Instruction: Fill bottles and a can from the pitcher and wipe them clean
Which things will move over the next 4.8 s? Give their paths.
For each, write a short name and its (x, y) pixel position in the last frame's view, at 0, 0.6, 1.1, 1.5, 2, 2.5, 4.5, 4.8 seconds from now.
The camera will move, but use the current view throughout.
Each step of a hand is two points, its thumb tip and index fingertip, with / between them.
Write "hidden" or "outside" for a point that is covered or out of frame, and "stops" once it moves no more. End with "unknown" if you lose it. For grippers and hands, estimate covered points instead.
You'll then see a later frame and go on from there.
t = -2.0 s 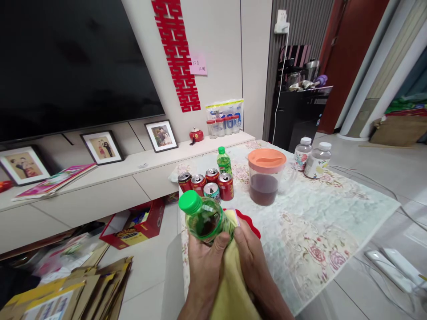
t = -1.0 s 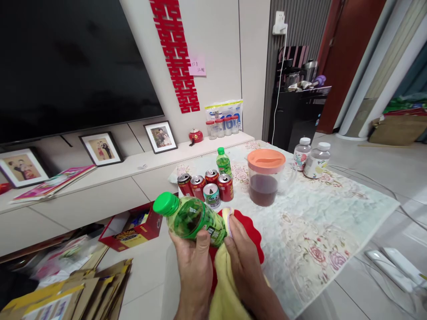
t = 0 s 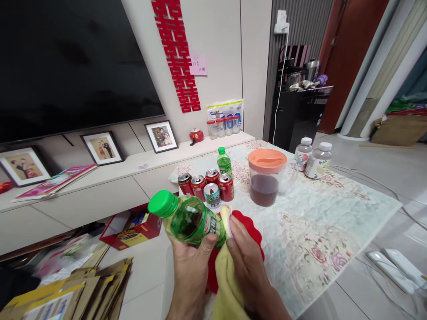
green plastic bottle: (193, 222) (194, 225) (191, 225) (186, 219) (214, 217) (258, 209) (291, 151) (290, 152)
yellow cloth: (227, 276) (229, 266) (230, 282) (237, 267) (237, 215) stops
left hand: (212, 227)/(182, 206) (218, 228)/(193, 208) (224, 225)/(201, 205) (210, 216)/(187, 206) (238, 219)/(212, 203) unknown
right hand: (228, 241)/(226, 218) (238, 230)/(230, 218) (230, 237)/(220, 227) (239, 225)/(237, 229) (236, 229)/(237, 192) (260, 215)/(261, 186) (292, 147)/(298, 144) (298, 179)/(299, 179)

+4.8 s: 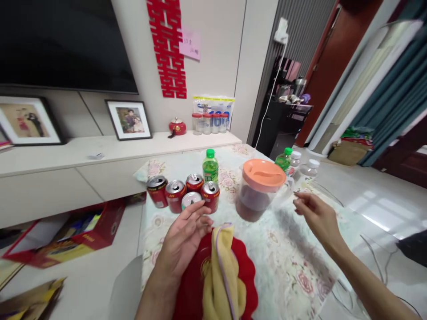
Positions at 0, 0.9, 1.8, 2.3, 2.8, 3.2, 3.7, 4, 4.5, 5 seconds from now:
yellow cloth: (223, 277) hidden (298, 289) stops
green plastic bottle: (210, 169) (210, 169) (210, 169) (212, 170) (206, 147) (213, 252) (218, 250) (216, 252) (218, 249) (219, 249)
green bottle cap: (210, 153) (210, 153) (210, 153) (210, 152) (192, 97) (213, 216) (221, 225) (222, 231) (223, 231) (253, 223)
left hand: (198, 220)/(202, 204) (202, 267)/(205, 253) (202, 184)/(197, 166) (218, 161)/(212, 155) (213, 135)/(200, 120) (224, 252)/(212, 222) (229, 254)/(218, 220) (229, 257)/(220, 223) (227, 258)/(217, 223) (226, 257)/(213, 222)

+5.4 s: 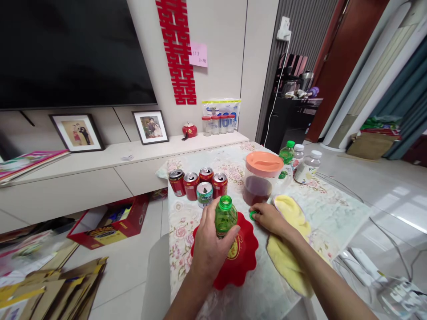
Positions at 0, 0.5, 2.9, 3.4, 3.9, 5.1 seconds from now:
clear pitcher with orange lid: (261, 179) (261, 179) (268, 214) (270, 210) (267, 209) (265, 204)
right hand: (247, 214)/(250, 214) (281, 188)/(285, 199) (303, 169)/(318, 183) (299, 167)/(308, 178) (294, 165)/(310, 176) (284, 159)/(295, 163)

